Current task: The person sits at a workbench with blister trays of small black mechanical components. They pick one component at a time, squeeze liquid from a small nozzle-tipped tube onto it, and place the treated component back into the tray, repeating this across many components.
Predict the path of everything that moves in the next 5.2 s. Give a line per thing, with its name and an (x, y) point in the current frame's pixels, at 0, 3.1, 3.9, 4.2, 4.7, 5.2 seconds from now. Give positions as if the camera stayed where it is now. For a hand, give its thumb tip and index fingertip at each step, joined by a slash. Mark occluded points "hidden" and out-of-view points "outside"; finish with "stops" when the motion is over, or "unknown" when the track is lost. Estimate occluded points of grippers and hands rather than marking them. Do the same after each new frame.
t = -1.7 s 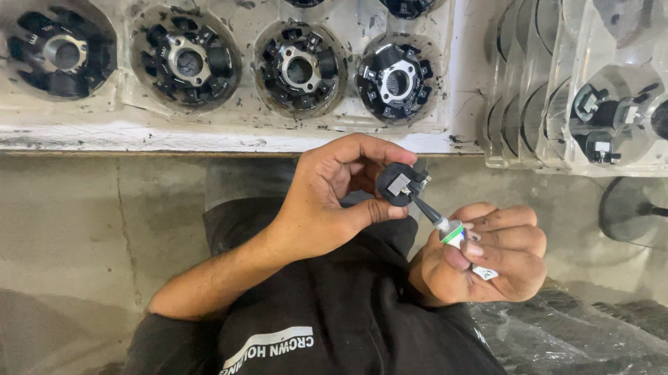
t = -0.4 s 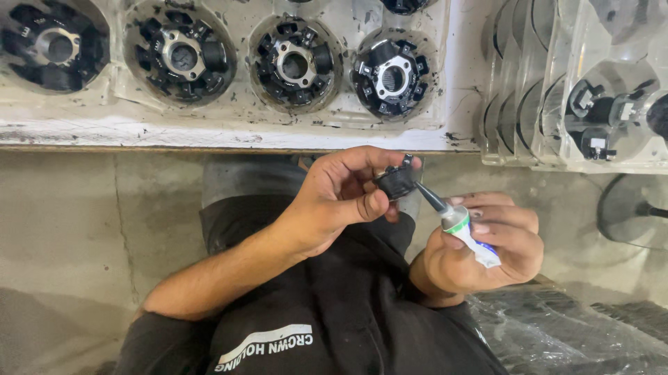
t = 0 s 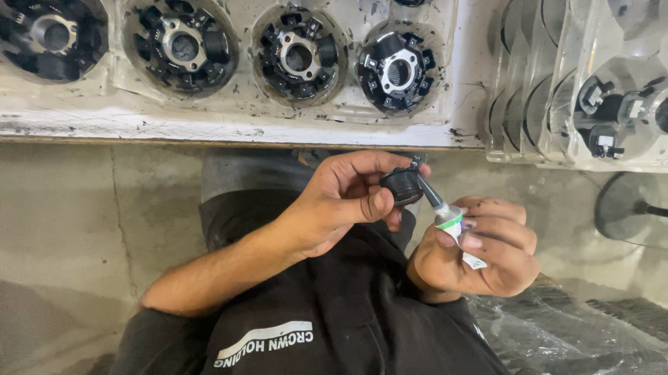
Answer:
small white glue tube with nozzle: (451, 223) (490, 222) (453, 230) (452, 233) (444, 233) (446, 231)
small black coil component: hidden outside (431, 168) (426, 171) (416, 166) (418, 175)
left hand: (386, 196)/(411, 168) (559, 1)/outside (405, 175)/(447, 144) (404, 182)/(444, 148) (397, 181)/(435, 142) (413, 199)/(433, 155)
right hand: (441, 221)/(475, 237) (471, 213)/(509, 211) (434, 214)/(461, 215) (434, 217)/(460, 221) (429, 219)/(451, 219) (430, 221)/(460, 221)

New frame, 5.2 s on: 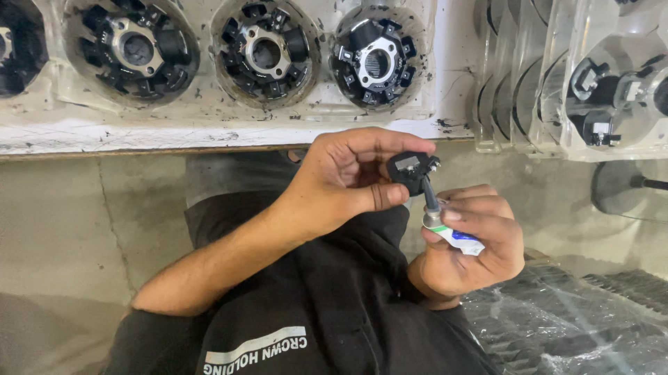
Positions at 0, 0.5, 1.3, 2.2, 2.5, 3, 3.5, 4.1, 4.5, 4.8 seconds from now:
small white glue tube with nozzle: (443, 229) (445, 233) (434, 240) (469, 244) (473, 244) (462, 231) (459, 230) (444, 238) (421, 242) (420, 240)
small black coil component: (410, 171) (408, 190) (402, 191) hidden hidden hidden hidden hidden hidden hidden
small black coil component: hidden hidden hidden hidden hidden hidden hidden (386, 156) (386, 167) (388, 174)
left hand: (406, 196)/(426, 148) (397, 211)/(420, 172) (388, 199)/(417, 182) unknown
right hand: (425, 220)/(457, 217) (428, 222)/(462, 219) (416, 229)/(450, 225) (460, 238)/(481, 231) (462, 238)/(482, 229) (450, 227)/(467, 219) (440, 219)/(467, 217) (434, 241)/(449, 222) (405, 239)/(428, 226) (402, 230)/(423, 224)

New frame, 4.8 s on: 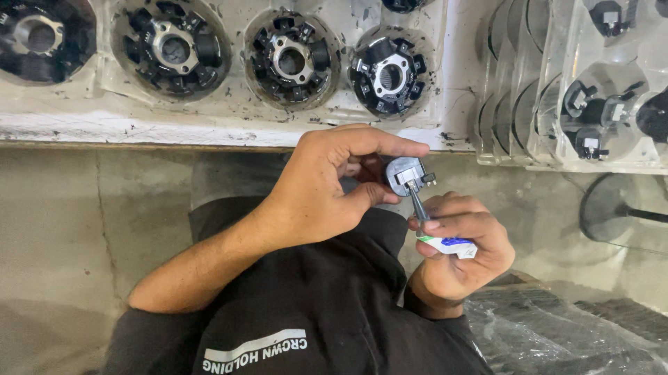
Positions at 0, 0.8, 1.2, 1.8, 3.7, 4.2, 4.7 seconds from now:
small white glue tube with nozzle: (433, 241) (423, 248) (420, 245) (435, 252) (485, 268) (488, 260) (491, 250)
small black coil component: (406, 176) (401, 177) (398, 187) (399, 206) hidden hidden hidden
small black coil component: outside outside outside outside outside outside (562, 128)
left hand: (382, 187)/(423, 152) (385, 195)/(415, 152) (392, 208)/(409, 165) (388, 219)/(409, 194) unknown
right hand: (416, 231)/(436, 225) (403, 236)/(427, 232) (403, 235)/(422, 230) (418, 251)/(439, 237) (486, 274)/(495, 259) (486, 261)/(491, 248) (482, 249)/(494, 239)

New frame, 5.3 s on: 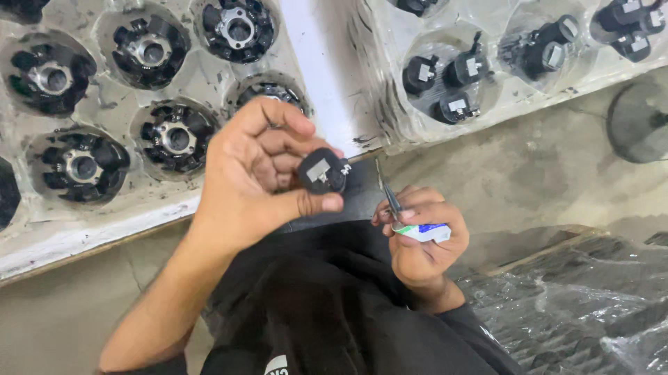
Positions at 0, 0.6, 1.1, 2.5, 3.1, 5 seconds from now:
small white glue tube with nozzle: (412, 229) (355, 245) (360, 250) (369, 250) (362, 245) (426, 234)
small black coil component: (323, 172) (317, 195) (323, 199) (333, 218) (322, 214) hidden
left hand: (336, 197)/(313, 137) (306, 215)/(307, 171) (312, 221)/(309, 173) (310, 236)/(336, 204) (298, 226)/(335, 204) (504, 117)/(553, 91)
right hand: (403, 230)/(409, 216) (344, 243)/(354, 233) (349, 248)/(360, 232) (349, 234)/(366, 232) (351, 234)/(358, 232) (419, 237)/(421, 218)

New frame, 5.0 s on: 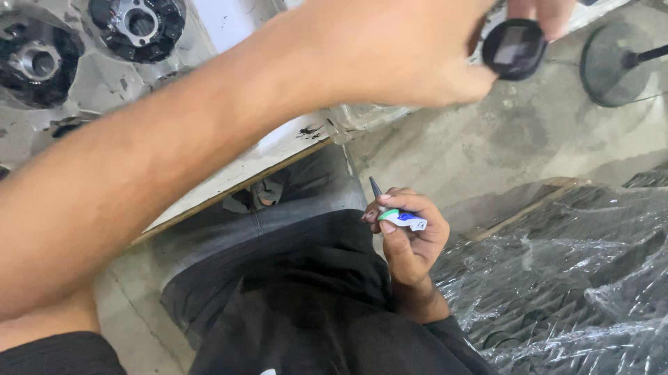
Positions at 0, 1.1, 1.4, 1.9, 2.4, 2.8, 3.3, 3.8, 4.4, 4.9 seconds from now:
small white glue tube with nozzle: (395, 216) (304, 254) (294, 256) (295, 259) (299, 262) (301, 261) (316, 242) (318, 248) (317, 253) (330, 240)
small black coil component: (514, 49) (250, 210) (248, 210) (253, 209) (252, 208) (257, 205) (267, 208) (274, 221) (274, 224) (261, 223)
left hand: (452, 77)/(498, 38) (251, 231)/(243, 183) (253, 233)/(241, 183) (258, 234)/(245, 183) (259, 231)/(244, 183) (262, 230)/(250, 182) (268, 230)/(274, 183) (268, 242)/(281, 198) (260, 236)/(291, 204) (247, 237)/(279, 201)
right hand: (388, 219)/(388, 199) (296, 252)/(298, 240) (284, 258)/(287, 245) (285, 270)/(290, 248) (286, 276)/(294, 252) (289, 267)/(296, 250) (308, 244)/(309, 231) (309, 248)/(310, 237) (308, 255)/(305, 244) (331, 249)/(323, 238)

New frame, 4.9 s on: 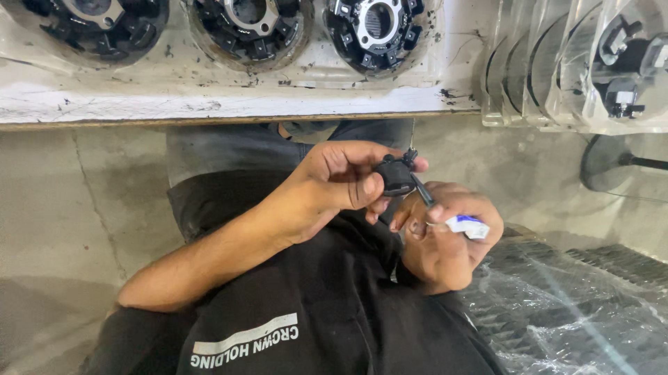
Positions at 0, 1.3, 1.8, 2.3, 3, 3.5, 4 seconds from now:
small white glue tube with nozzle: (452, 222) (493, 233) (496, 231) (501, 221) (463, 238) stops
small black coil component: hidden hidden hidden outside (424, 168) stops
left hand: (385, 185)/(415, 161) (633, 100)/(638, 89) (656, 110)/outside outside (406, 187)/(442, 141) (413, 194)/(447, 140) (416, 194)/(449, 141)
right hand: (453, 232)/(441, 217) (488, 237)/(488, 225) (491, 233)/(492, 220) (491, 222)/(503, 209) (458, 238)/(453, 222) (452, 234)/(449, 223) (451, 234)/(452, 228)

